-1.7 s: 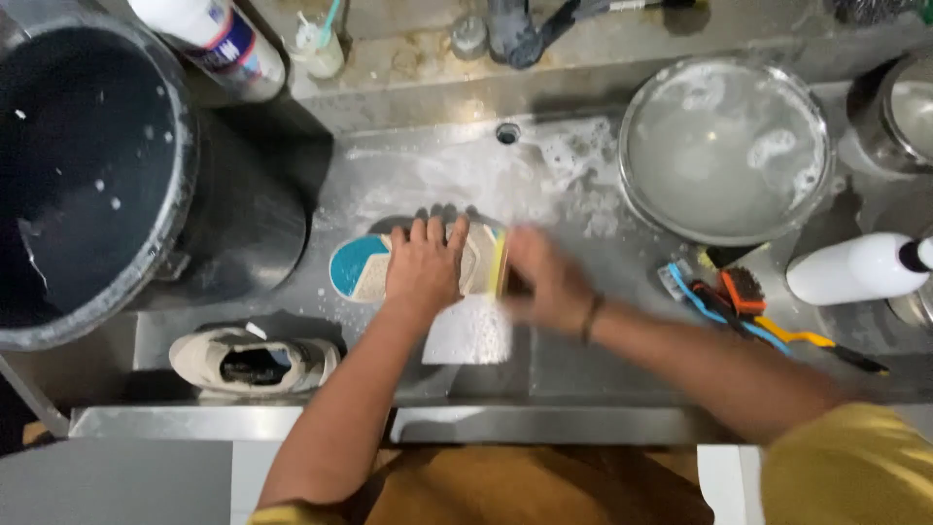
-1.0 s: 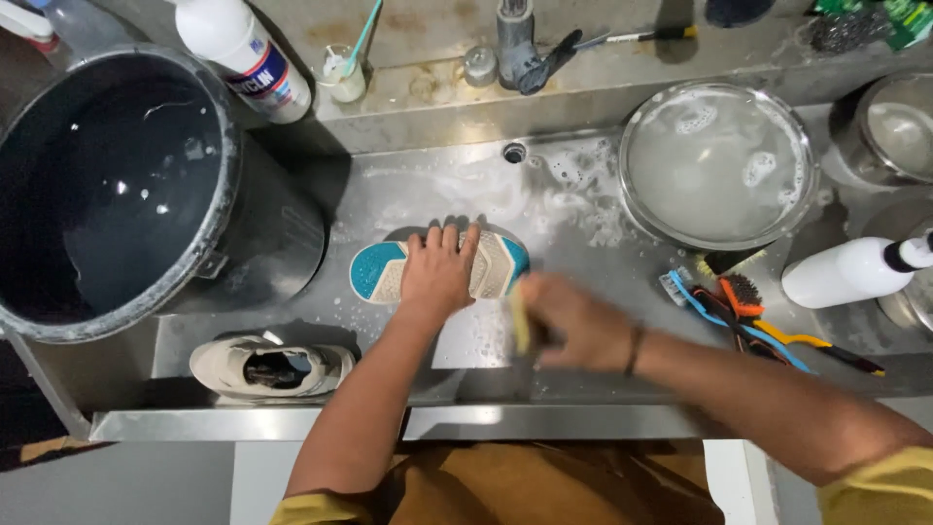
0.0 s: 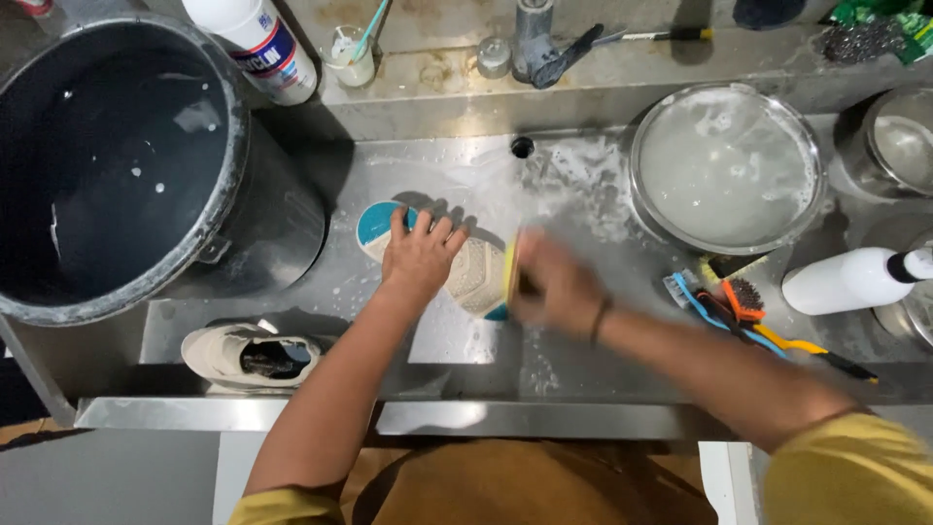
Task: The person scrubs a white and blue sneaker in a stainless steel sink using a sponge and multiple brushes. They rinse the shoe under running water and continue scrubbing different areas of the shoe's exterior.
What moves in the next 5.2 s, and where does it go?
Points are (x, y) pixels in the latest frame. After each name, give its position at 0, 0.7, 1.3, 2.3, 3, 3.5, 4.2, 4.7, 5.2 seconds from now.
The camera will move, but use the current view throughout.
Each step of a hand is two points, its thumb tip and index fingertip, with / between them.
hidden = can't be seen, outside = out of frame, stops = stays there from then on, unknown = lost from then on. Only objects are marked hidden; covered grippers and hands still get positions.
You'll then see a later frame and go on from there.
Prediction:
wooden scrub brush with yellow bristles: (518, 270) (533, 332) (528, 357) (513, 244) (501, 285) (515, 240) (495, 266) (493, 257) (486, 257)
left hand: (452, 239)/(456, 234) (445, 237)/(449, 231) (447, 233)/(451, 232) (451, 246)/(452, 228) (454, 250)/(451, 225) (457, 249)/(455, 229) (497, 256)/(501, 243) (497, 226)/(499, 225) (504, 217)/(508, 215)
right hand: (508, 305)/(507, 254) (541, 359)/(517, 294) (539, 395)/(496, 337) (495, 273)/(507, 226) (488, 322)/(483, 267) (498, 266)/(515, 226) (489, 298)/(503, 270) (489, 270)/(507, 248) (486, 248)/(502, 237)

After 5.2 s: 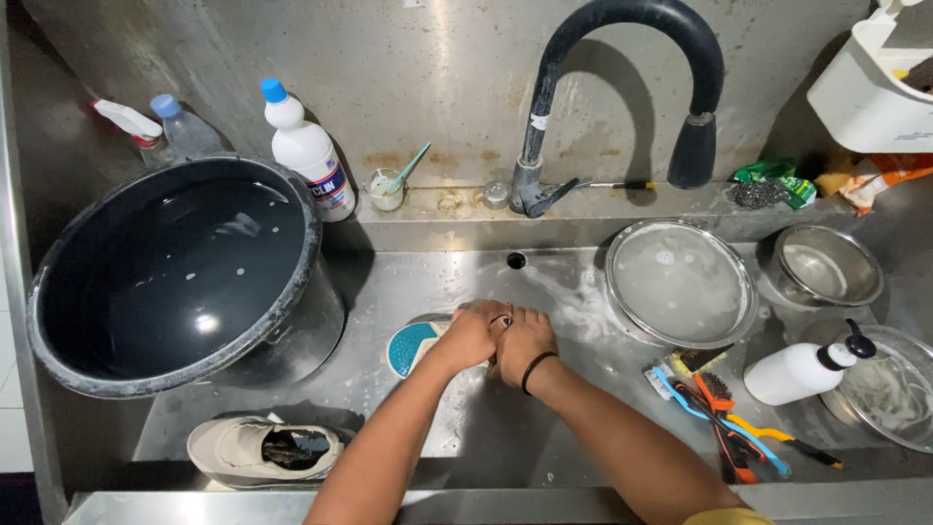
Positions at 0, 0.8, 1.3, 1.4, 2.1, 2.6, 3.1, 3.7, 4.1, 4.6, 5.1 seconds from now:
beige sneaker with teal-tipped sole: (455, 341) (455, 341) (455, 343) (456, 345) (457, 340) (473, 346) (473, 332) (474, 345) stops
wooden scrub brush with yellow bristles: (497, 350) (498, 350) (498, 352) (498, 354) (537, 348) (621, 321) (545, 325) (659, 273) (542, 301) (515, 384) (529, 316)
left hand: (512, 316)/(514, 315) (513, 317)/(512, 319) (515, 323)/(509, 324) (518, 322)/(510, 320) (443, 361)/(467, 313) (454, 340)/(475, 318) (471, 320)/(479, 313) (458, 344)/(487, 319) (458, 348)/(481, 326) (458, 343)/(480, 331) (458, 369)/(481, 325)
right hand: (499, 342)/(511, 333) (506, 343)/(514, 344) (502, 346)/(508, 343) (503, 344)/(509, 344) (524, 367)/(531, 305) (609, 349)/(630, 300) (532, 357)/(543, 303) (639, 287)/(661, 252) (530, 320)/(539, 296) (504, 413)/(495, 374) (514, 341)/(521, 302)

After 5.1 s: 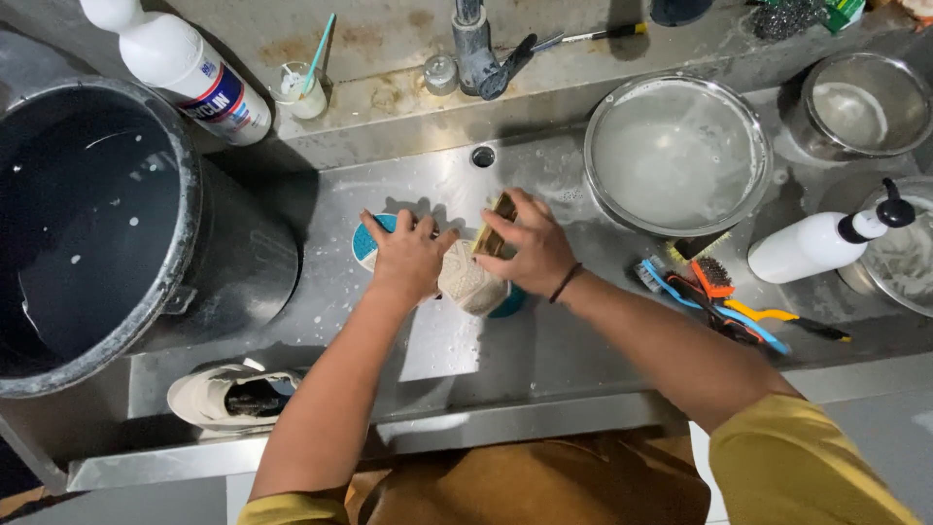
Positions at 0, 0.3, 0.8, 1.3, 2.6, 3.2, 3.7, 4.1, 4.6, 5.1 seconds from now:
beige sneaker with teal-tipped sole: (440, 265) (439, 266) (439, 263) (442, 266) (453, 262) (461, 279) (453, 278) (459, 254) (472, 246) (474, 247)
wooden scrub brush with yellow bristles: (494, 226) (500, 216) (489, 270) (659, 151) (500, 211) (496, 205) (479, 266) (511, 243) (656, 151) (517, 212)
left hand: (430, 292)/(448, 240) (431, 292)/(448, 239) (445, 291)/(447, 235) (437, 297)/(444, 225) (453, 289)/(436, 248) (432, 289)/(448, 252) (433, 290)/(448, 250) (450, 303)/(464, 230) (456, 309)/(413, 252) (466, 307)/(427, 263)
right hand: (480, 257)/(484, 211) (487, 248)/(490, 200) (477, 306)/(479, 247) (625, 169)/(657, 130) (488, 234)/(504, 178) (485, 238)/(491, 187) (473, 292)/(463, 254) (493, 267)/(506, 218) (626, 167)/(655, 134) (493, 223)/(500, 214)

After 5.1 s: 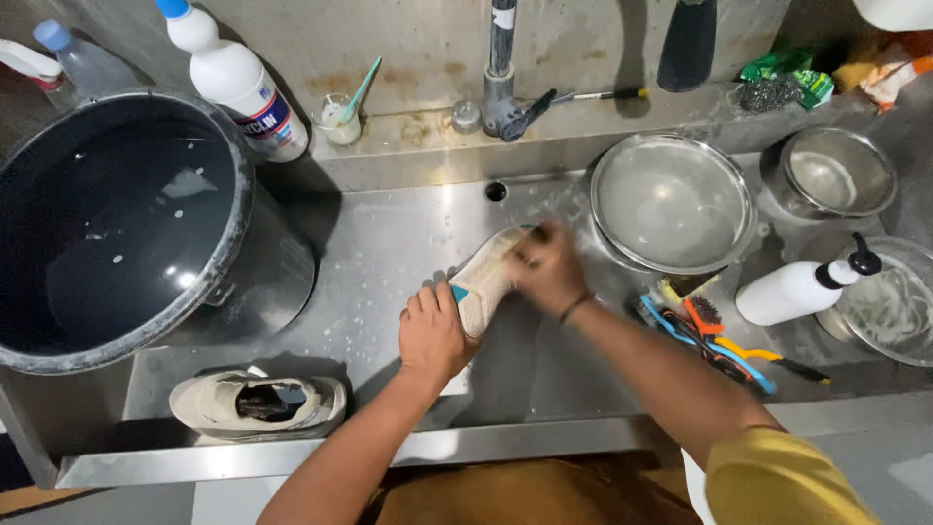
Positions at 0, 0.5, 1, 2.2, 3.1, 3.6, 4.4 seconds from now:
beige sneaker with teal-tipped sole: (487, 276) (486, 275) (483, 285) (503, 282) (488, 276) (472, 290) (470, 300)
wooden scrub brush with yellow bristles: (531, 245) (486, 269) (476, 260) (525, 374) (611, 356) stops
small black and orange brush: (694, 335) (694, 335) (694, 335) (694, 335) (704, 344) (692, 224) (490, 297)
left hand: (474, 332)/(442, 287) (459, 313)/(446, 285) (461, 333)/(446, 273) (463, 335)/(448, 277) (460, 322)/(420, 250) (449, 327)/(431, 250) (461, 337)/(441, 269)
right hand: (508, 253)/(514, 246) (479, 289)/(482, 265) (473, 287)/(462, 230) (517, 404)/(496, 344) (697, 358)/(707, 345) (707, 237)/(697, 215) (495, 261)/(506, 278)

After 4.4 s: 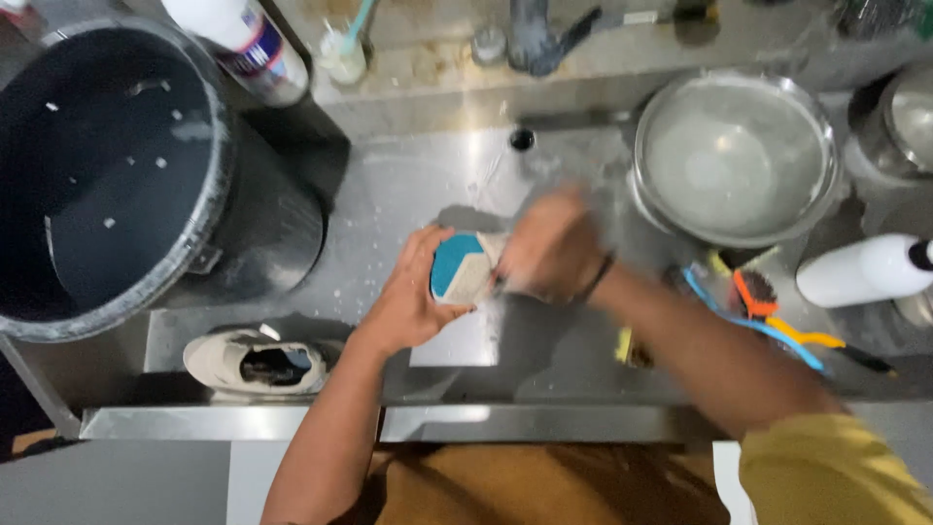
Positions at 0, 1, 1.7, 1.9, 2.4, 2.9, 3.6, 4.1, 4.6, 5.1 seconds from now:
beige sneaker with teal-tipped sole: (484, 268) (497, 269) (521, 270) (520, 270) (523, 272) (525, 269) (495, 272) (482, 276) stops
small black and orange brush: (504, 268) (492, 290) (746, 175) (556, 270) (492, 266) (493, 253) (665, 171) (500, 256) (479, 281) (489, 267)
left hand: (472, 308)/(452, 233) (471, 313)/(456, 236) (475, 309)/(458, 227) (477, 315)/(456, 239) (480, 318)/(457, 252) (481, 315)/(461, 247) (464, 329)/(429, 267) (468, 334)/(427, 274) stops
right hand: (513, 224)/(526, 243) (492, 248)/(507, 261) (747, 172)/(763, 181) (566, 275)/(559, 282) (496, 270)/(515, 284) (494, 254)/(513, 269) (665, 177)/(667, 184) (503, 248)/(526, 258) (481, 256)/(498, 272) (510, 249)/(527, 267)

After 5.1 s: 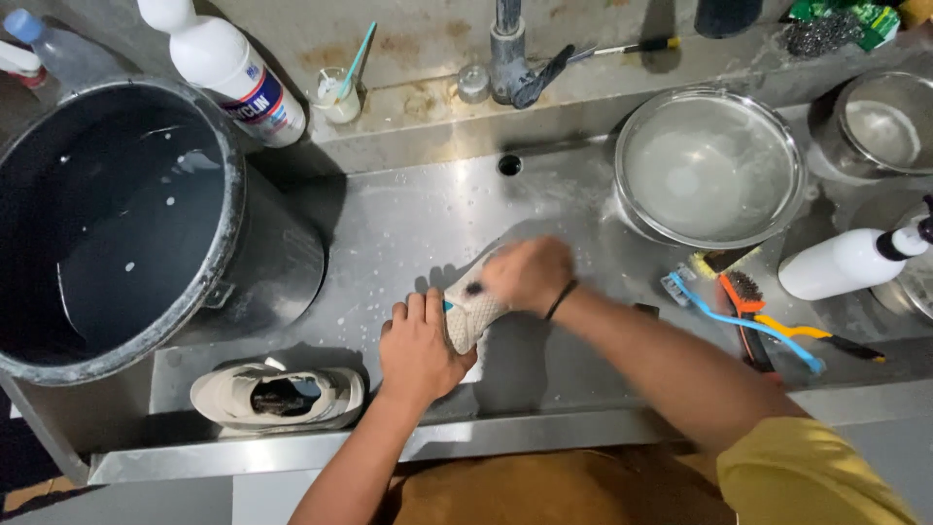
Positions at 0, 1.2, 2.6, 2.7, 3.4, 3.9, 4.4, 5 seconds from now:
beige sneaker with teal-tipped sole: (485, 296) (489, 294) (491, 280) (491, 277) (485, 284) (496, 282) (487, 288) (493, 282)
small black and orange brush: (488, 283) (466, 289) (699, 196) (695, 183) (497, 252) (537, 292) (503, 252) (588, 284)
left hand: (475, 350)/(433, 293) (480, 357)/(430, 280) (472, 336)/(442, 266) (487, 331)/(455, 258) (490, 313)/(462, 265) (490, 310)/(470, 264) (488, 319)/(464, 266) (489, 321)/(467, 266)
right hand: (507, 264)/(524, 280) (475, 276)/(495, 286) (708, 203)/(720, 183) (698, 202)/(706, 179) (508, 259)/(487, 236) (553, 292)/(529, 276) (512, 259)/(497, 234) (602, 296)/(584, 289)

